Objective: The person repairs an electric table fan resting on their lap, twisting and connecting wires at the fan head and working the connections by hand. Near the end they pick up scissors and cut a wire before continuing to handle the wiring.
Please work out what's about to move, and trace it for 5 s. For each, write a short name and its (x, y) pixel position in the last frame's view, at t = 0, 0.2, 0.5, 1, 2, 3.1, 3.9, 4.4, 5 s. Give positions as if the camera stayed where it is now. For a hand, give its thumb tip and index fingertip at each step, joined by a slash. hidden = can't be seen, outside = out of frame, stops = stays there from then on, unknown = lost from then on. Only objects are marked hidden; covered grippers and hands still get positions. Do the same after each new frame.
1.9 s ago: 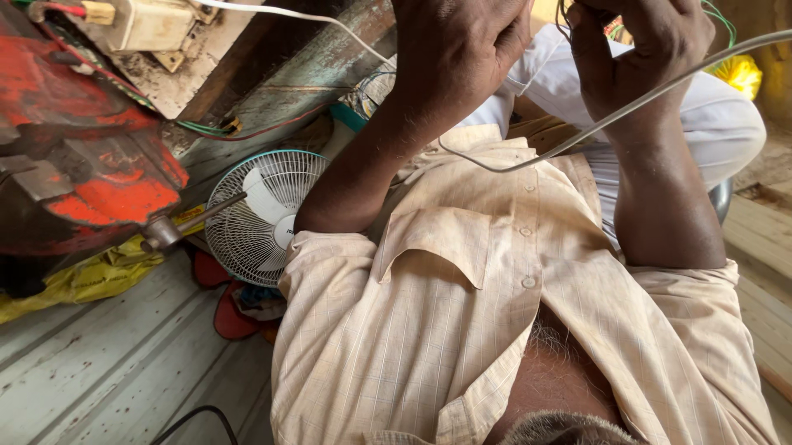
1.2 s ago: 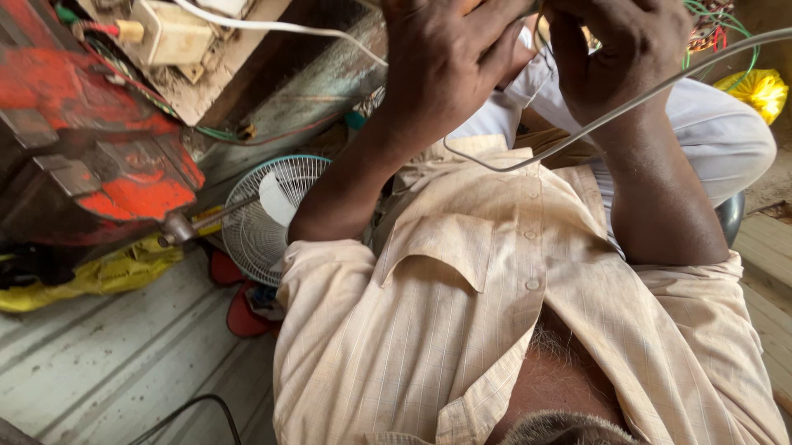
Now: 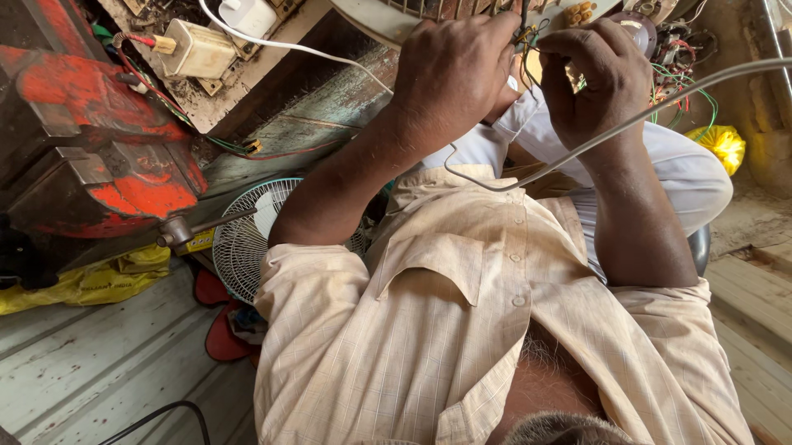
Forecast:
bundle of thin coloured fan lead wires: (527, 40) (524, 41) (523, 38) (524, 44) (515, 46) (509, 49) (516, 43) (522, 49) (526, 49)
left hand: (510, 47)/(508, 27) (510, 51)/(512, 21) (507, 44)/(510, 20) (506, 42)/(505, 27) (499, 52)/(498, 31) (491, 49)/(482, 38) (493, 42)/(487, 30) (501, 56)/(493, 31) (509, 43)/(502, 30)
right hand: (556, 59)/(548, 51) (550, 62)/(547, 59) (549, 63)/(545, 56) (551, 58)/(547, 53) (525, 69)/(530, 51) (520, 64)/(521, 50) (520, 62)/(532, 42) (523, 65)/(544, 35) (531, 62)/(550, 37)

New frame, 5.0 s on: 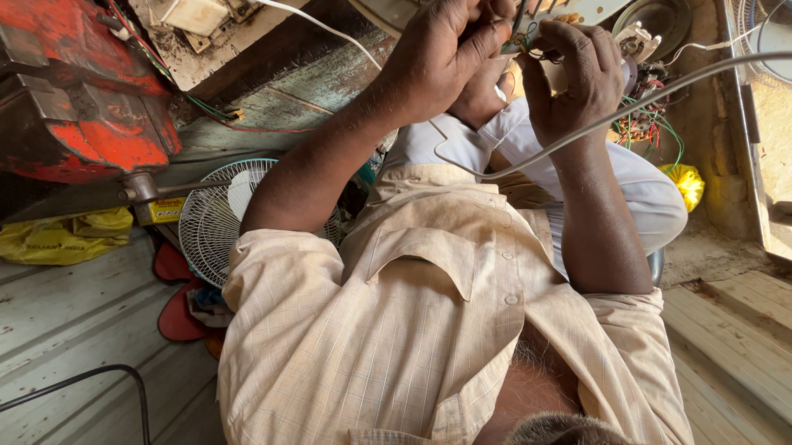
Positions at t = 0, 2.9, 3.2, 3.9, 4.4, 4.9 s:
bundle of thin coloured fan lead wires: (522, 42) (547, 50) stops
right hand: (526, 59)/(547, 34) (574, 68)/(592, 48) (572, 70)/(588, 55) (562, 64)/(578, 56) (563, 63)/(589, 49) (564, 62)/(588, 54)

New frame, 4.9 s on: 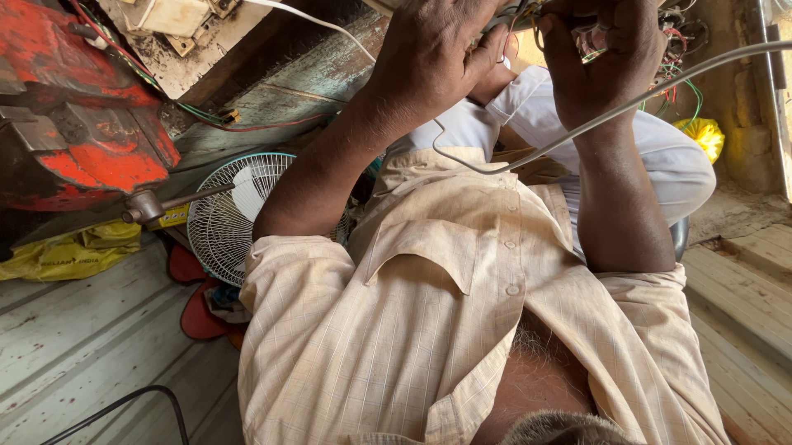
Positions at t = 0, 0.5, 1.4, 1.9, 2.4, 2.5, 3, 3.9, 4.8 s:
bundle of thin coloured fan lead wires: (528, 15) (531, 15) (533, 23) (536, 23) (539, 29) (537, 27) (527, 26) (527, 26) (511, 22)
left hand: (503, 32)/outside (506, 23)/(505, 2) (517, 54)/(515, 17) (514, 35)/(499, 31) (479, 21)/(487, 26) (477, 25)/(477, 21) (482, 38)/outside (506, 83)/(489, 5) (487, 33)/(473, 17)
right hand: (554, 22)/(580, 11) (554, 31)/outside (560, 36)/(584, 15) (559, 32)/(583, 16) (563, 39)/(587, 21) (561, 34)/(591, 15) (588, 41)/(610, 14) (551, 87)/(574, 68) (546, 76)/(556, 62)

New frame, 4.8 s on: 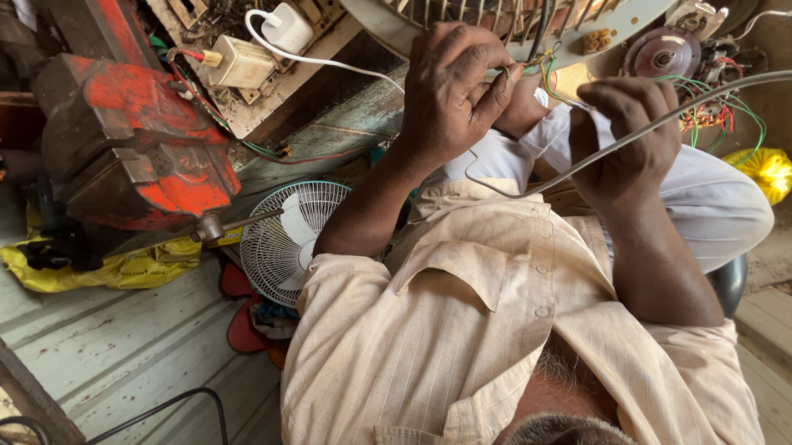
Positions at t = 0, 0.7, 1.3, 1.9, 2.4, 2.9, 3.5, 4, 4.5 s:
bundle of thin coloured fan lead wires: (541, 63) (549, 59) (569, 53) (573, 60) (567, 61) (577, 62) (587, 61) (597, 52) (585, 64)
left hand: (518, 73)/(505, 60) (533, 74)/(523, 60) (568, 65)/(560, 34) (566, 49)/(559, 34) (544, 63)/(551, 43) (565, 82)/(568, 61) (569, 88)/(579, 65) (564, 91)/(588, 63) (565, 98)/(579, 81)
right hand: (579, 110)/(587, 97) (581, 79)/(560, 62) (588, 74)/(594, 72) (580, 87)/(584, 85) (559, 110)/(571, 100) (572, 104)/(582, 103) (575, 95)/(588, 101) (592, 82)/(607, 92) (593, 88)/(604, 73)

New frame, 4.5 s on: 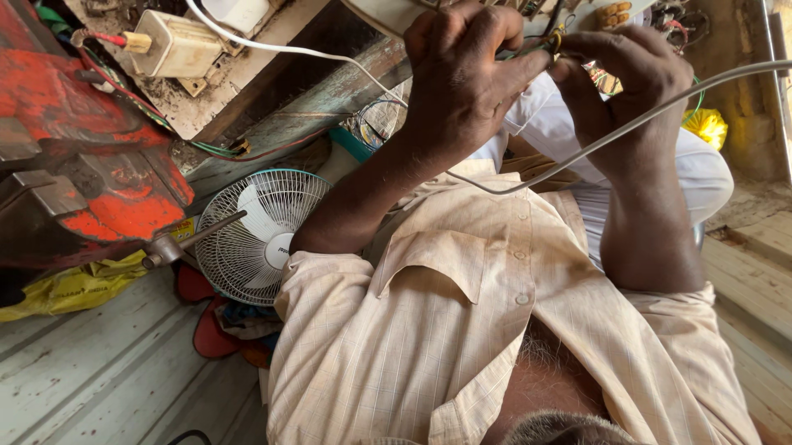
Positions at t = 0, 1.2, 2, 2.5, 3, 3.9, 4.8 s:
bundle of thin coloured fan lead wires: (553, 41) (576, 43) (540, 93) (527, 38) (523, 19) (528, 27) (515, 39)
left hand: (531, 77)/(547, 60) (539, 79)/(573, 41) (509, 124)/(533, 101) (505, 68)/(519, 41) (498, 48)/(524, 16) (513, 86)/(527, 29) (495, 42)/(489, 20)
right hand: (559, 67)/(571, 51) (588, 42)/(590, 54) (553, 115)/(551, 92) (531, 46)/(536, 36) (542, 40)/(530, 25) (549, 21)/(559, 21) (550, 71)/(552, 74)

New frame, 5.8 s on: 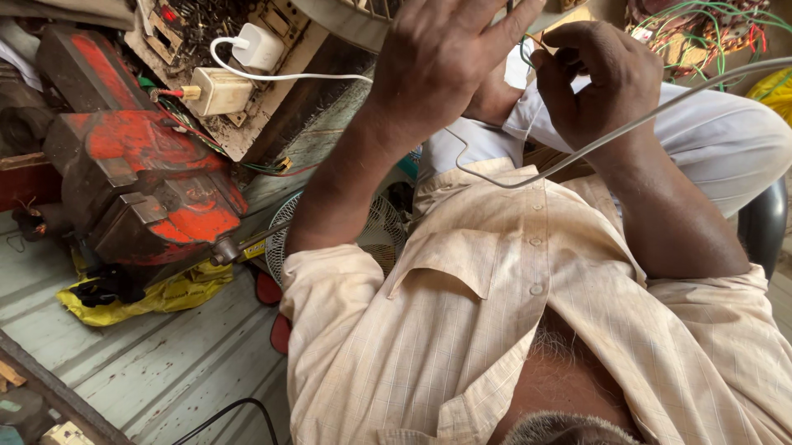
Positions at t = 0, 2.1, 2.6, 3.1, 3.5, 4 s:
bundle of thin coloured fan lead wires: (526, 37) (503, 45) (509, 47) (518, 52) (514, 55) (510, 53)
right hand: (544, 53)/(551, 54) (524, 82)/(530, 69) (515, 97)/(511, 76) (547, 99)/(546, 84) (537, 102)/(531, 86) (530, 108)/(538, 84)

